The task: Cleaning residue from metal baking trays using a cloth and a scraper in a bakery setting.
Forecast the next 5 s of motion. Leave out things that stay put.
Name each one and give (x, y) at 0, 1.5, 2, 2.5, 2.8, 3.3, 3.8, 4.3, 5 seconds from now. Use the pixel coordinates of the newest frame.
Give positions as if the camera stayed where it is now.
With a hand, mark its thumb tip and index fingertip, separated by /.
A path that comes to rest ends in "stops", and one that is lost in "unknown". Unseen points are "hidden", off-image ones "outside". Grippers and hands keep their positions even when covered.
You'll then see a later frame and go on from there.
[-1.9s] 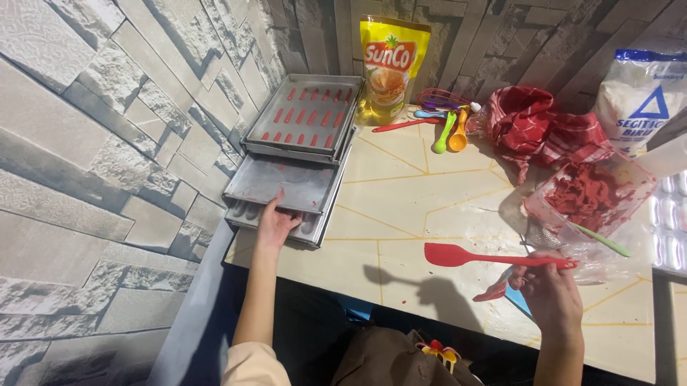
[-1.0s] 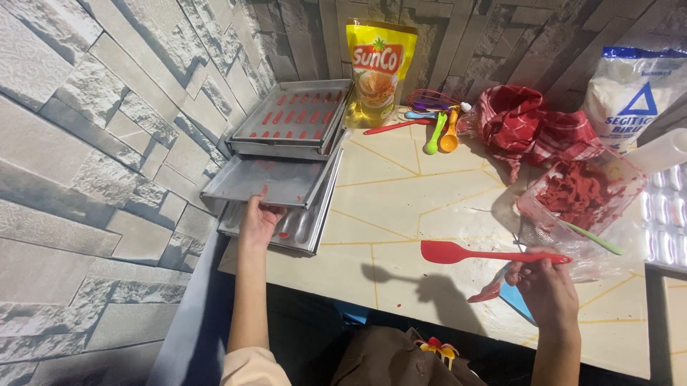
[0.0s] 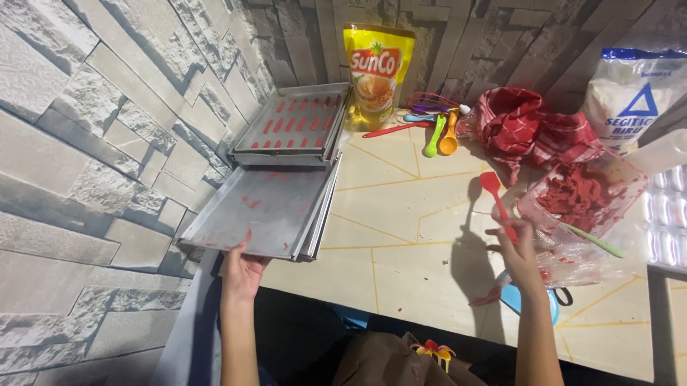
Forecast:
flat metal baking tray: (261, 208) (329, 206) (408, 215) (409, 222) (409, 223) (416, 221) stops
red checked cloth: (529, 129) (529, 129) (529, 129) (539, 134) (538, 128) (464, 146) (462, 148) (465, 144) (463, 159)
left hand: (243, 243)/(248, 229) (319, 272)/(325, 249) (398, 263)/(410, 269) (358, 268)/(359, 253) (359, 265)/(350, 238) (371, 216)/(364, 193) (369, 216)/(365, 191) stops
right hand: (500, 230)/(507, 225) (503, 263)/(502, 249) (554, 253)/(546, 242) (583, 155)/(606, 141) (606, 109)/(601, 103) (423, 169)/(422, 153) (383, 213)/(377, 204) (383, 187)/(378, 176) (408, 244)/(398, 231)

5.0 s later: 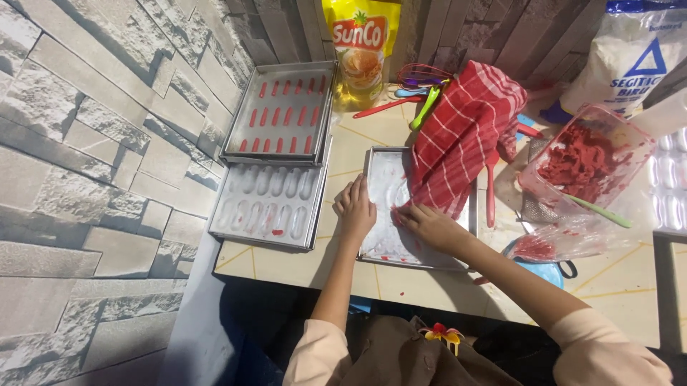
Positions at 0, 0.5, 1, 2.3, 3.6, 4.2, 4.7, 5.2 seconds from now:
red checked cloth: (465, 134) (465, 124) (464, 128) (465, 122) (465, 122) (461, 138) (447, 154) (450, 161)
right hand: (410, 228)/(399, 216) (385, 182)/(378, 168) (399, 211)/(389, 196) (381, 184)/(372, 170) (383, 166)/(380, 157) (390, 241)/(380, 227) (377, 262)/(370, 255) (409, 267)/(394, 260)

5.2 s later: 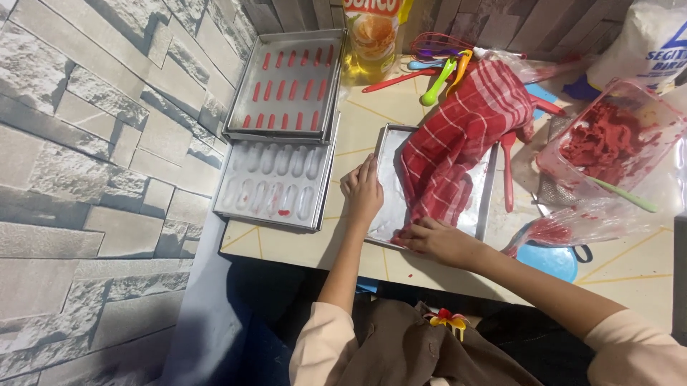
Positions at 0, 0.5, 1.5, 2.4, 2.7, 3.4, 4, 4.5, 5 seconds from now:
flat metal baking tray: (432, 191) (432, 191) (412, 210) (408, 193) (406, 190) (425, 196) (439, 199) (435, 204) (441, 199)
red checked cloth: (462, 142) (458, 142) (563, 146) (503, 157) (493, 137) (489, 155) (491, 154) (487, 162) (482, 161)
left hand: (376, 181)/(377, 158) (375, 182)/(376, 159) (355, 197)/(363, 183) (366, 219)/(355, 188) (375, 222)/(366, 201) (361, 207)/(361, 192) (373, 208)/(372, 207) stops
right hand: (414, 250)/(399, 243) (390, 243)/(380, 237) (653, 141)/(662, 115) (480, 167)/(484, 146) (424, 169)/(421, 156) (386, 198)/(382, 189) (392, 178)/(392, 170) (392, 203)/(387, 196) (382, 228)/(374, 222)

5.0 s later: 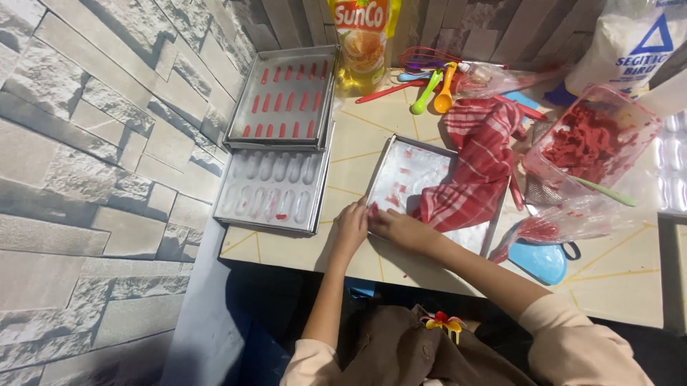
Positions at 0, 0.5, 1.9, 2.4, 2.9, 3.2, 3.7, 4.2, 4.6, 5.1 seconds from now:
flat metal baking tray: (437, 200) (433, 205) (434, 211) (436, 215) (438, 217) (441, 218) (440, 222) (450, 222) (452, 218) (451, 213)
red checked cloth: (476, 164) (484, 161) (489, 165) (486, 175) (493, 177) (499, 170) (486, 175) (474, 170) (465, 179) (473, 160)
left hand: (368, 210)/(369, 208) (370, 211)/(370, 211) (372, 214)/(371, 213) (370, 214)/(370, 203) (372, 215)/(372, 210) (372, 214)/(373, 204) (379, 208)/(378, 194) (378, 206)/(386, 188) stops
right hand: (381, 232)/(373, 226) (409, 205)/(398, 197) (415, 208)/(412, 203) (439, 185)/(433, 165) (471, 244)/(471, 202) (507, 209)/(511, 198) (440, 219)/(442, 205) (409, 213)/(408, 209) (406, 227)/(395, 218) (412, 188)/(403, 183)

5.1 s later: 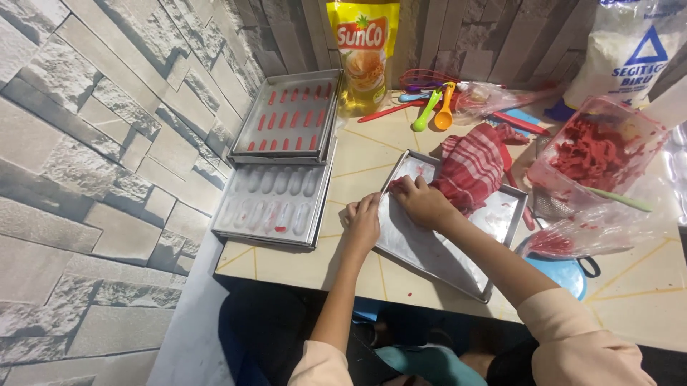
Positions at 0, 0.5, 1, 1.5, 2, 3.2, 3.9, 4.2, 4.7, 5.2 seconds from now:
flat metal baking tray: (449, 222) (447, 213) (446, 208) (438, 203) (447, 238) (442, 227) (441, 228) (441, 226) (430, 234) (433, 230)
red checked cloth: (468, 168) (468, 156) (466, 149) (465, 144) (455, 172) (469, 162) (463, 168) (462, 166) (465, 175) (466, 167)
left hand: (373, 215)/(381, 196) (376, 218)/(379, 199) (375, 218)/(377, 198) (373, 206)/(374, 189) (380, 193)/(382, 182) (380, 179)/(381, 173) stops
right hand: (409, 198)/(399, 193) (406, 176)/(401, 170) (403, 165)/(400, 158) (401, 159)/(395, 145) (397, 207)/(387, 192) (401, 191)/(394, 183) (410, 223)/(399, 217) (411, 207)/(403, 198) (406, 223)/(394, 215) (396, 199)/(393, 188)

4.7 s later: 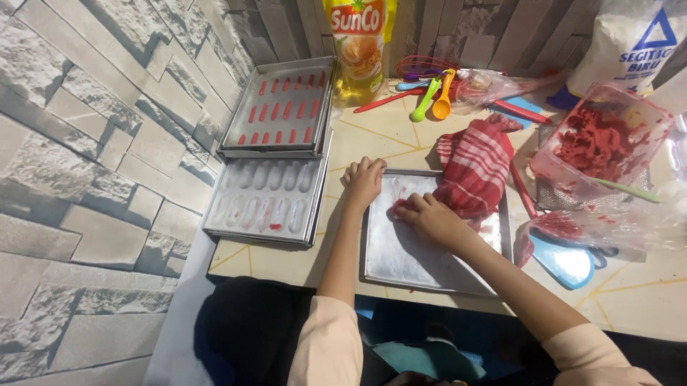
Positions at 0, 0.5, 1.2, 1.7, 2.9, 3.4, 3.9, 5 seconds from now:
right hand: (411, 220)/(397, 212) (399, 195)/(396, 183) (414, 197)/(409, 189) (408, 235)/(398, 231) (407, 211)/(395, 202) (438, 217)/(430, 216) (453, 201)/(453, 186) (414, 242)/(411, 234)

